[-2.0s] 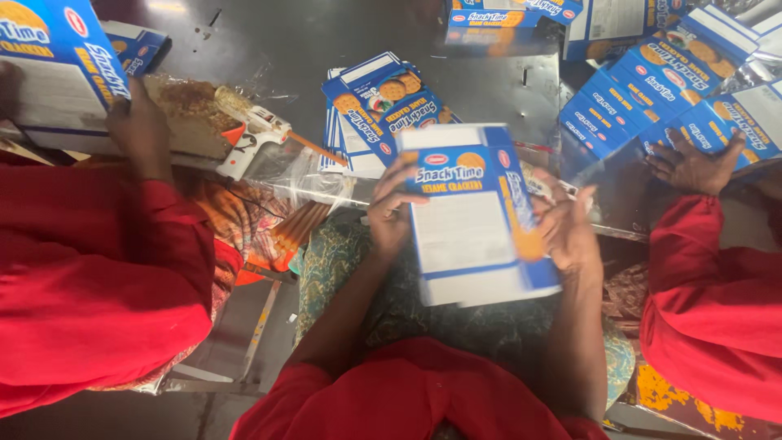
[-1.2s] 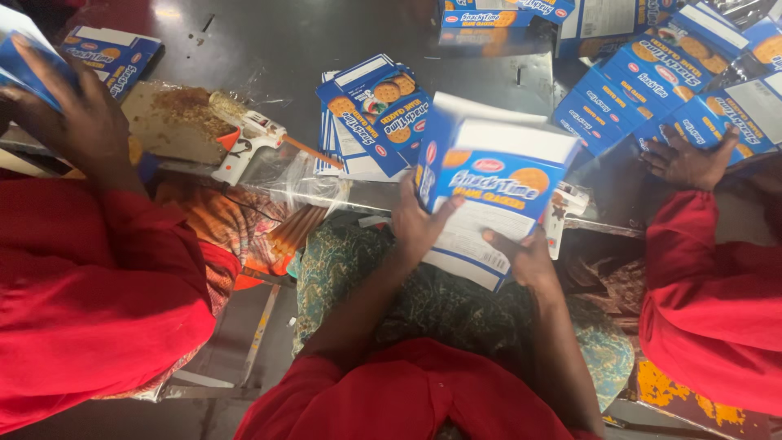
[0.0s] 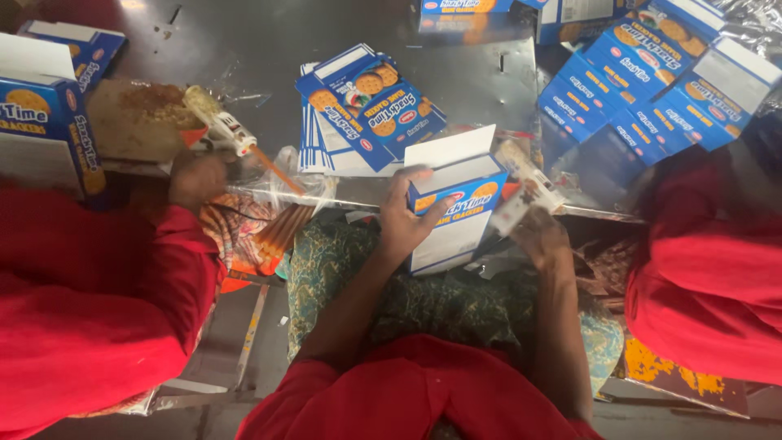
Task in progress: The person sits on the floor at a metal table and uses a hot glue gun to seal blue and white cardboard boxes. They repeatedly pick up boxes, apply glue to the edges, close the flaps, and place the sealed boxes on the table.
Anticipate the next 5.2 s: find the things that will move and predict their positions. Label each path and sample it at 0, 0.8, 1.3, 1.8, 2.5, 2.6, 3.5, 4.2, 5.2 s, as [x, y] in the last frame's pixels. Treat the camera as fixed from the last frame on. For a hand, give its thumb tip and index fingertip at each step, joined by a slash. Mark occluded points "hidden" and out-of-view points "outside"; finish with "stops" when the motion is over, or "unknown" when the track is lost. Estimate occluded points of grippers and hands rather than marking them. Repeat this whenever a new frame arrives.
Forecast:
white hot glue gun: [528, 186] [547, 226] [551, 213] [560, 194] [518, 171] stops
blue and white cracker box: [455, 205] [455, 202] [462, 206] [464, 205] [460, 226] [457, 224] hidden hidden hidden
blue and white cracker box: [43, 122] [43, 122] [43, 122] [43, 122] [43, 122] [43, 122] outside outside hidden
blue and white cracker box: [371, 106] [371, 106] [371, 106] [371, 106] [371, 106] [371, 106] [371, 106] [371, 106] [358, 92]
left hand: [449, 201]/[425, 175] [456, 212]/[430, 185] [463, 222]/[439, 191] [462, 218]/[437, 189] [441, 213]/[454, 198] [436, 209]/[461, 193] [391, 177]/[398, 169] [376, 176]/[379, 165] [371, 174]/[370, 130]
right hand: [528, 203]/[522, 200] [513, 260]/[513, 233] [507, 240]/[520, 217] [524, 212]/[535, 195] [485, 217]/[482, 200] [487, 217]/[485, 195] outside outside unknown

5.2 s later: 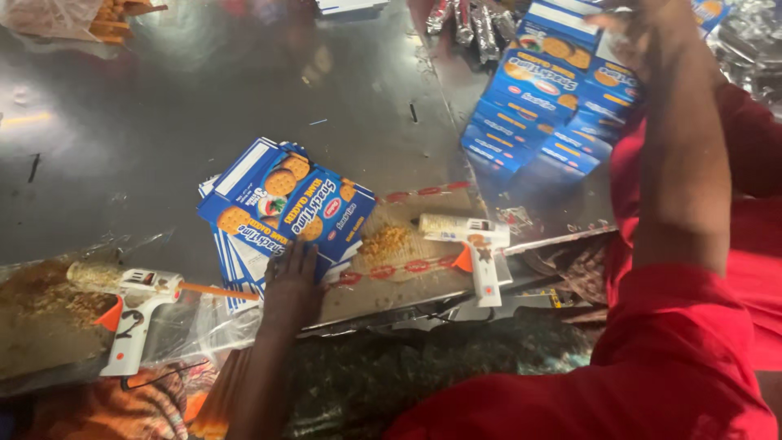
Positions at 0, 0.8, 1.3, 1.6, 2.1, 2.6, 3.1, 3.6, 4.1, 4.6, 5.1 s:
white hot glue gun: [474, 240] [474, 240] [474, 240] [474, 240] [474, 240] [480, 258] [530, 270] [499, 389] [513, 386] [495, 276] [486, 355]
blue and white cracker box: [287, 208] [421, 225] [367, 239] [398, 293] [447, 330] [417, 309] [422, 301] [430, 307] [427, 309] [439, 309] [432, 323]
left hand: [327, 289]/[312, 246] [294, 269]/[309, 255] [368, 290]/[349, 268] [368, 309]/[309, 287] [425, 342]/[415, 317] [410, 326]/[381, 307] [419, 322]/[385, 300] [443, 338]/[406, 313] [439, 337]/[403, 313] [429, 331]/[403, 313] [409, 333]/[426, 323]

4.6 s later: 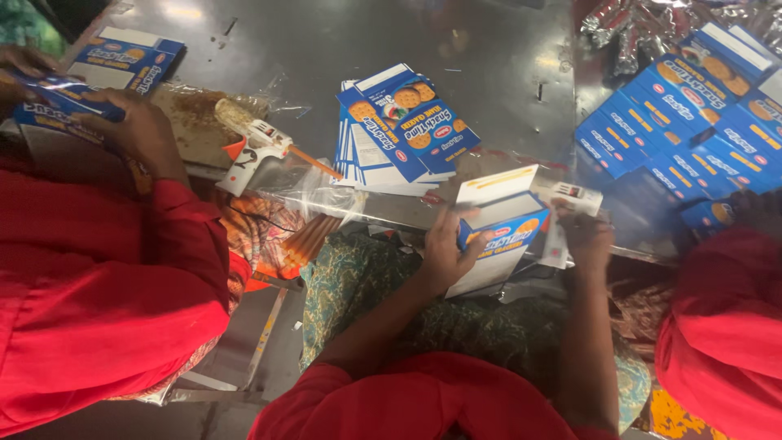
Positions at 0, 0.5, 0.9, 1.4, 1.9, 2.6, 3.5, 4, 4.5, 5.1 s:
white hot glue gun: [567, 205] [555, 197] [555, 197] [555, 197] [555, 197] [555, 197] [550, 199] [583, 248] [583, 243] [589, 220]
blue and white cracker box: [499, 232] [485, 249] hidden hidden hidden hidden hidden hidden hidden hidden
blue and white cracker box: [409, 122] [409, 122] [399, 126] [477, 143] [519, 196] [497, 242] [475, 223] [479, 229] [491, 231] [492, 230]
left hand: [487, 235]/[471, 212] [469, 234]/[490, 222] [422, 191]/[417, 148] [417, 161]/[414, 140] [475, 239]/[477, 220] [461, 219]/[462, 198] [470, 223]/[449, 191] [478, 232]/[454, 200] [488, 245]/[466, 210] [485, 239]/[466, 210]
right hand: [561, 217]/[574, 208] [521, 242]/[516, 226] [673, 214]/[667, 205] [527, 213]/[575, 181] [562, 219]/[584, 205] [531, 241]/[537, 221] [558, 213]/[548, 202] [548, 274]/[549, 247] [532, 263]/[545, 243] [551, 232]/[560, 219]

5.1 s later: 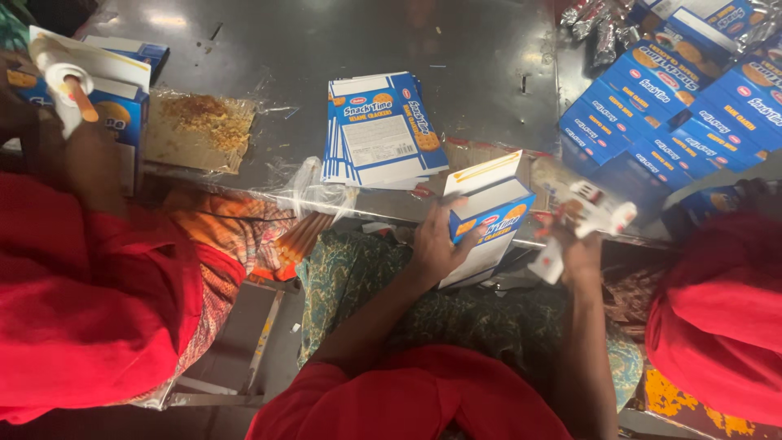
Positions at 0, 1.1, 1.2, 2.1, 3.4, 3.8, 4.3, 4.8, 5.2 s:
white hot glue gun: [584, 208] [557, 191] [557, 191] [557, 191] [557, 191] [557, 191] [548, 191] [597, 212] [525, 242]
blue and white cracker box: [386, 127] [391, 125] [391, 126] [471, 221] [488, 233] [509, 252] [476, 217] stops
left hand: [482, 230]/[462, 201] [414, 176]/[399, 136] [411, 182]/[407, 146] [391, 176]/[413, 165] [453, 213]/[450, 190] [491, 251]/[486, 218] [466, 217]/[445, 186] [471, 222]/[447, 192] [484, 235]/[461, 203]
right hand: [549, 223]/[558, 210] [678, 168]/[667, 158] [633, 173]/[631, 163] [527, 219]/[526, 212] [522, 234]/[531, 208] [560, 235]/[567, 224] [558, 210]/[550, 201] [560, 258]/[562, 225] [498, 273]/[512, 244]

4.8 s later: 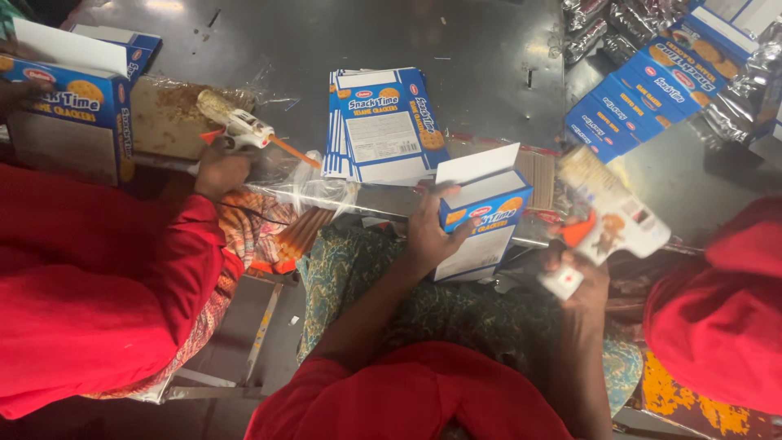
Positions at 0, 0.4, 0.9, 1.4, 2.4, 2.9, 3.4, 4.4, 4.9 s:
white hot glue gun: [608, 214] [535, 242] [546, 246] [562, 203] [588, 202] [588, 202] [588, 202] [570, 198] [570, 203]
blue and white cracker box: [387, 125] [387, 125] [387, 125] [387, 125] [400, 129] [508, 189] [508, 190] [506, 235] [489, 223]
left hand: [477, 219]/[454, 189] [490, 233]/[468, 200] [487, 231]/[466, 197] [474, 226]/[461, 204] [415, 188]/[409, 154] [487, 242]/[483, 214] [475, 206]/[451, 182] [490, 237]/[479, 208] [478, 223]/[460, 194]
right hand: [565, 258]/[568, 225] [503, 271]/[517, 243] [518, 276]/[529, 252] [538, 212]/[549, 220] [642, 199]/[633, 187] [542, 213]/[545, 193] [501, 238]/[519, 210] [563, 229]/[576, 216] [563, 221]/[574, 213]

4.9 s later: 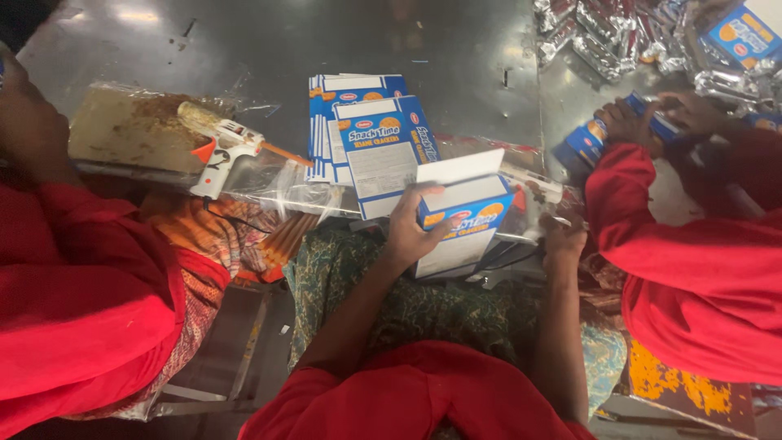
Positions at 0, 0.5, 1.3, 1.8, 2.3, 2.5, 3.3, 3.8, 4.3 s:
white hot glue gun: [545, 193] [571, 180] [542, 223] [555, 199] [535, 189] stops
blue and white cracker box: [464, 215] [455, 208] [460, 214] [464, 214] [466, 235] [466, 231] hidden hidden hidden
blue and white cracker box: [386, 153] [386, 153] [386, 153] [386, 153] [386, 153] [386, 153] [437, 182] [459, 157] [455, 218]
left hand: [456, 216]/[437, 189] [452, 211]/[429, 188] [464, 227]/[443, 199] [459, 220]/[440, 195] [451, 216]/[438, 200] [445, 217]/[467, 209] [446, 229]/[442, 202] [424, 189]/[427, 182] [420, 187]/[387, 156]
right hand: [541, 213]/[551, 205] [533, 234]/[539, 191] [504, 248]/[518, 227] [525, 215]/[532, 204] [511, 221]/[519, 191] [493, 224]/[491, 207] [489, 195]/[476, 196] [461, 218]/[486, 190] [479, 245]/[489, 207]

